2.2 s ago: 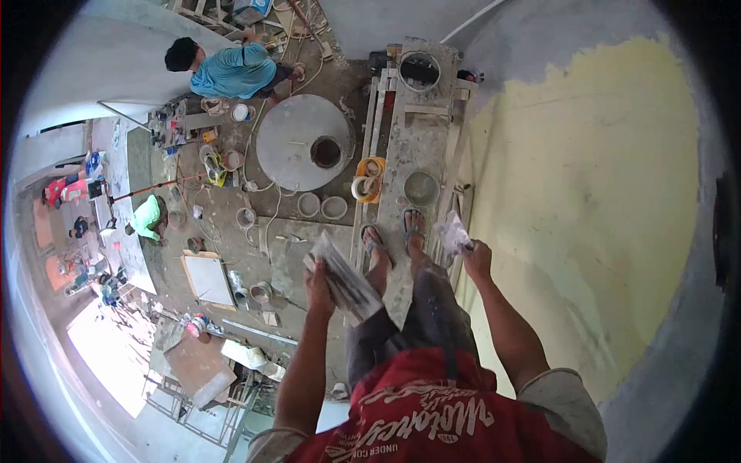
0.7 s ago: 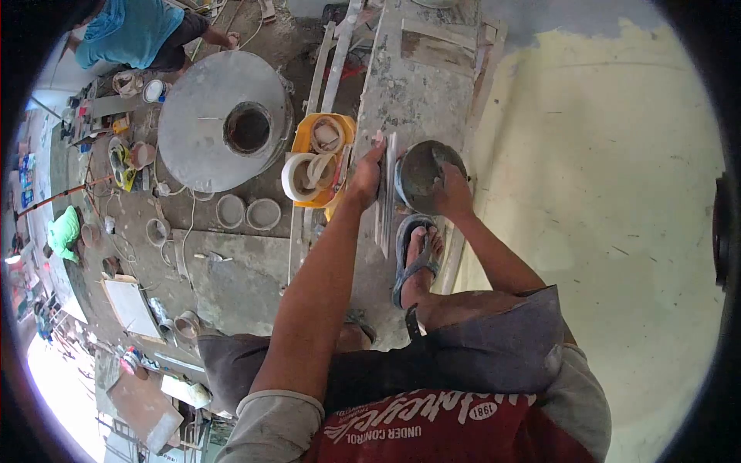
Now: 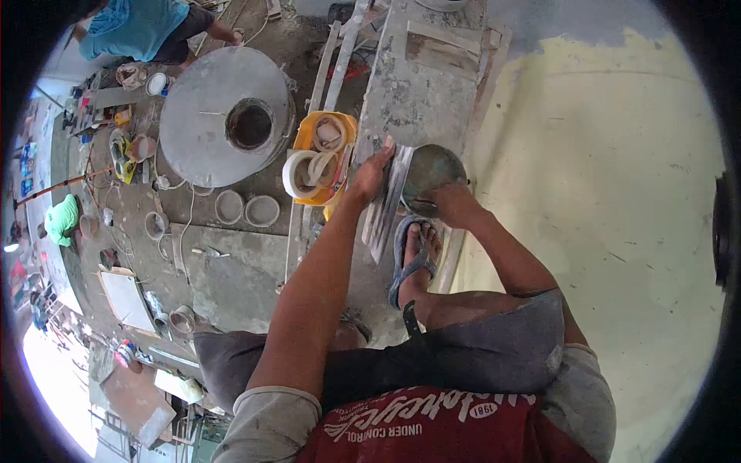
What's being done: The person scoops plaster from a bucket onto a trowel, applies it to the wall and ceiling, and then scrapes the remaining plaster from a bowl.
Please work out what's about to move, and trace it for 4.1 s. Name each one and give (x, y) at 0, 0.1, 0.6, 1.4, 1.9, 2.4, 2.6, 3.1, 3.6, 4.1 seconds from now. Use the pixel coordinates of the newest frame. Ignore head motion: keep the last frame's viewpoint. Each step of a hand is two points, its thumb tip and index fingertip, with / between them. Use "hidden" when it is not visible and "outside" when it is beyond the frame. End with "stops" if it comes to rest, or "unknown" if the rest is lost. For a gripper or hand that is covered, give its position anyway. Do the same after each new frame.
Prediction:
large rectangular steel trowel: (388, 203) (389, 204) (397, 213) (385, 210) (380, 188) (405, 186) (409, 187) (384, 166) (377, 182) (375, 185)
small square plaster scraper: (426, 199) (433, 195) (435, 194) (428, 186) (441, 179) (466, 173) (445, 184) (442, 180) (414, 162) (400, 187)
left hand: (386, 143)/(396, 150) (388, 141)/(394, 149) (399, 147)/(400, 155) (374, 151)/(386, 153) (350, 140)/(370, 147) (384, 153)/(399, 155) (396, 150)/(410, 152) (353, 130)/(370, 132) (360, 144)/(381, 143) (366, 148)/(385, 142)
right hand: (441, 204)/(427, 196) (446, 203)/(434, 194) (444, 203)/(439, 190) (430, 195)/(427, 184) (448, 186)/(451, 171) (461, 191)/(462, 168) (442, 199)/(443, 175) (457, 195)/(446, 169) (423, 177)/(417, 160) (408, 198)/(402, 191)

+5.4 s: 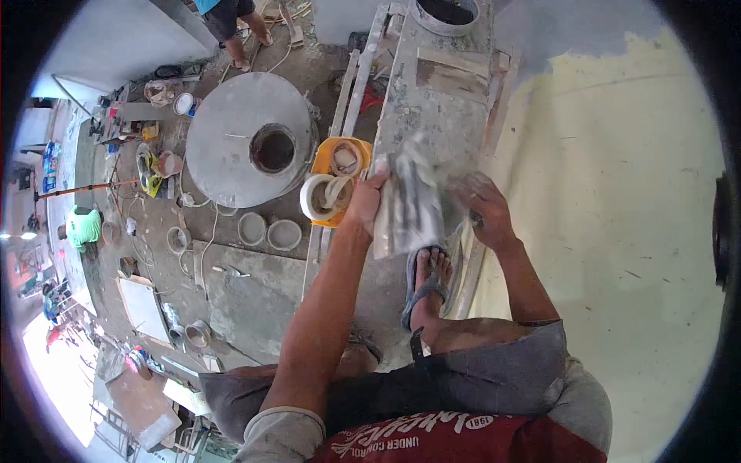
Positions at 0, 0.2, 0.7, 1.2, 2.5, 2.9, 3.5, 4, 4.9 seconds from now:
large rectangular steel trowel: (408, 203) (376, 173) (395, 190) (388, 200) (439, 189) (398, 165) (378, 240) (354, 209) (380, 205)
small square plaster scraper: (460, 194) (467, 193) (438, 185) (422, 213) (470, 176) (462, 193) (465, 161) (432, 198) (424, 191)
left hand: (387, 164)/(404, 164) (345, 128)/(373, 130) (382, 152)/(399, 153) (378, 167)/(393, 165) (415, 152)/(437, 159) (374, 125)/(396, 128) (373, 203)/(385, 205) (347, 158)/(369, 155) (371, 166)/(383, 163)
right hand: (464, 205)/(454, 180) (465, 211)/(465, 191) (435, 197)/(439, 193) (426, 219)/(417, 197) (463, 178)/(464, 150) (468, 211)/(465, 198) (483, 162)/(480, 153) (440, 204)/(441, 189) (431, 198)/(428, 182)

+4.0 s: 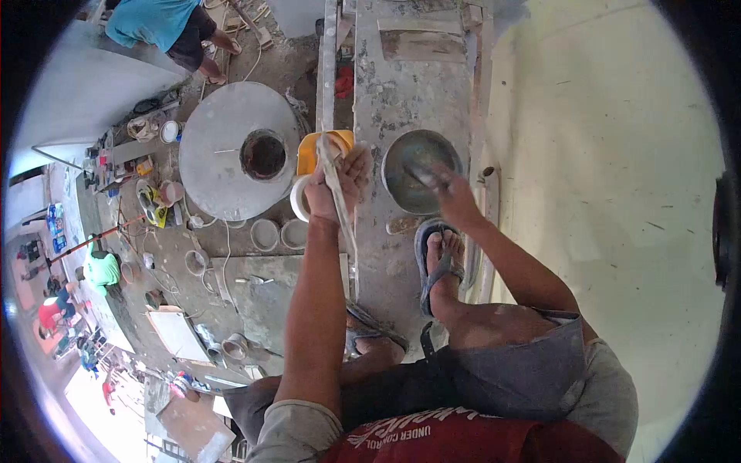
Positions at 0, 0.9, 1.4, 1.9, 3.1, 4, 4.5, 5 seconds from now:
large rectangular steel trowel: (340, 208) (369, 196) (343, 199) (364, 181) (360, 194) (357, 184) (354, 180) (275, 209)
small square plaster scraper: (424, 177) (412, 172) (400, 207) (416, 159) (398, 208) (430, 176) (409, 144) hidden
round blue plaster bowl: (421, 171) (426, 177) (411, 189) (418, 178) (412, 190) stops
left hand: (322, 156)/(344, 148) (351, 157)/(364, 151) (322, 162)/(337, 160) (344, 140)/(359, 133) (347, 156)/(367, 145) (330, 150)/(351, 138) (310, 153)/(337, 147) (225, 197)/(255, 184)
right hand: (434, 182)/(432, 165) (421, 179)/(415, 161) (411, 208)/(394, 196) (414, 171)/(414, 152) (411, 211)/(390, 201) (443, 167)/(428, 157) (399, 149)/(385, 123) (359, 197)/(342, 177)

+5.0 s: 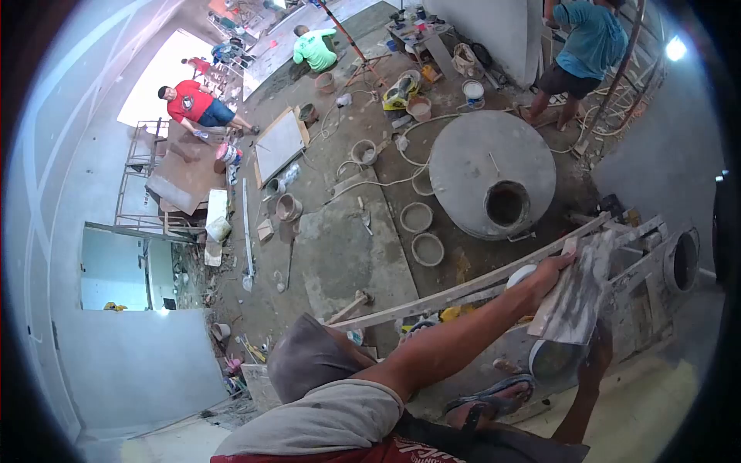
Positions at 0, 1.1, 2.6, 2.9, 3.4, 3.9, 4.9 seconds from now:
large rectangular steel trowel: (574, 289) (549, 338) (569, 329) (579, 347) (575, 306) (549, 330) (545, 331)
small square plaster scraper: hidden (546, 370) (608, 367) (602, 371) (575, 365) (575, 347) (553, 349)
left hand: (574, 246)/(585, 268) (566, 306)/(573, 316) (571, 291)/(576, 303) (592, 312)/(598, 321) (587, 271)/(593, 291) (565, 297)/(571, 307) (563, 301)/(570, 313)
right hand: (585, 340)/(593, 324) (543, 381)/(548, 370) (599, 374)/(602, 369) (601, 360)/(613, 345) (572, 378)/(582, 359) (571, 362)/(579, 348) (548, 358)/(549, 350)

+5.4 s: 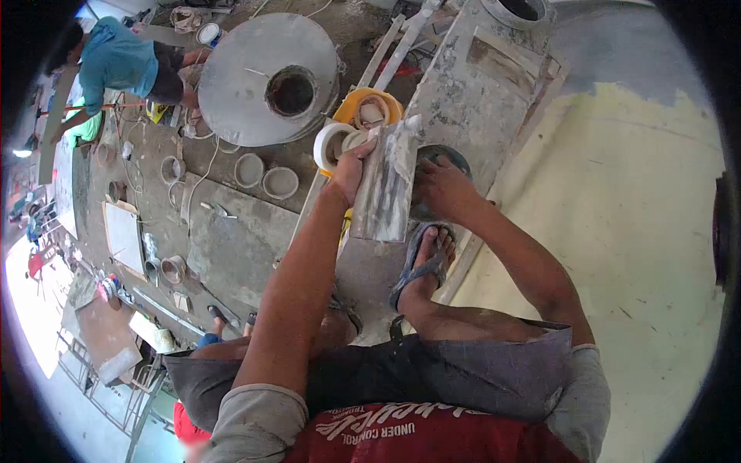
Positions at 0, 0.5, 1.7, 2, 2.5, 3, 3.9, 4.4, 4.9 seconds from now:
large rectangular steel trowel: (386, 181) (385, 182) (398, 188) (405, 191) (407, 188) (405, 188) (404, 168) hidden hidden
small square plaster scraper: hidden hidden hidden hidden (459, 193) (446, 199) (555, 193) hidden hidden
left hand: (374, 138)/(396, 142) (375, 136)/(394, 141) (388, 140)/(402, 149) (392, 136)/(403, 144) (391, 136)/(402, 146) (388, 137)/(401, 144) (362, 118)/(394, 119) unknown
right hand: (420, 194)/(419, 188) (424, 202)/(427, 199) (442, 186)/(433, 175) (451, 190)/(451, 182) (453, 192)/(460, 196) (449, 210)/(456, 207) (562, 201)/(553, 190) unknown

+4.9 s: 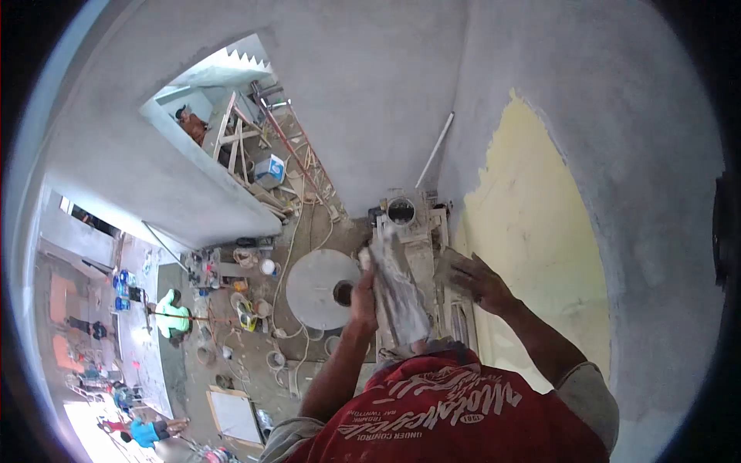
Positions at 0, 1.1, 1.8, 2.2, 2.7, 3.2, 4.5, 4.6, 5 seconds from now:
large rectangular steel trowel: (398, 292) (431, 210) (452, 114) (435, 97) (439, 116) (460, 106) (515, 147) (518, 161) (550, 209)
small square plaster scraper: (456, 273) (495, 181) (481, 107) (477, 107) (456, 101) (459, 95) (500, 140) (502, 147) (542, 130)
left hand: (371, 264)/(388, 260) (407, 193)/(415, 198) (440, 89)/(450, 95) (426, 77)/(440, 84) (424, 98)/(441, 105) (430, 92)/(441, 100) (503, 125)/(509, 139) (505, 130)/(511, 144) (536, 112)/(541, 124)
right hand: (464, 293)/(449, 279) (488, 196)/(492, 188) (489, 120)/(479, 102) (481, 114)/(481, 105) (446, 106)/(444, 108) (438, 143)/(448, 144) (506, 158)/(520, 140) (510, 172)/(524, 154) (548, 210)/(554, 210)

